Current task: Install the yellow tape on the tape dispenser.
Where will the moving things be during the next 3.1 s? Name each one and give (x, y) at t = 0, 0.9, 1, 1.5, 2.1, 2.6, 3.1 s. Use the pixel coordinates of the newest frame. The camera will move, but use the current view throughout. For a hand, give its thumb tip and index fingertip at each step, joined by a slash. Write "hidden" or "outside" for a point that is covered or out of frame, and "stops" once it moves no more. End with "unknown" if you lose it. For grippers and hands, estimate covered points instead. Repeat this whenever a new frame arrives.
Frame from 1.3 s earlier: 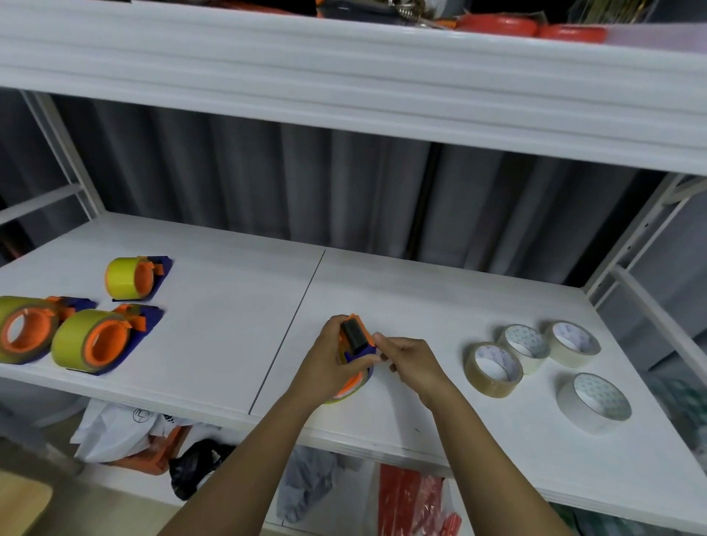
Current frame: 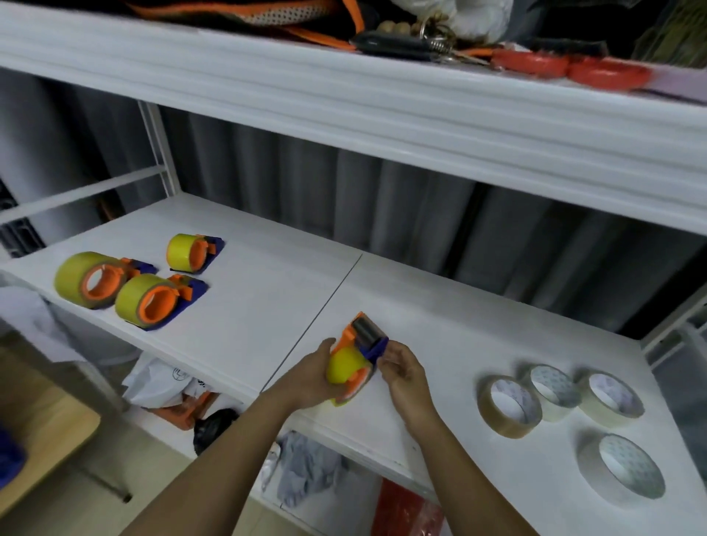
orange and blue dispenser with yellow tape: (353, 358) (185, 296) (159, 286) (96, 229) (84, 209) (138, 231) (124, 230)
left hand: (354, 389)/(341, 339) (178, 268)/(151, 301) (143, 254)/(131, 290) (89, 232)/(96, 225) (73, 207)/(75, 207) (127, 222)/(128, 221) (122, 251)/(107, 240)
right hand: (381, 360)/(375, 344) (172, 328)/(203, 277) (149, 315)/(174, 271) (86, 221)/(113, 225) (153, 242)/(158, 236) (170, 263)/(185, 232) (160, 256)/(178, 224)

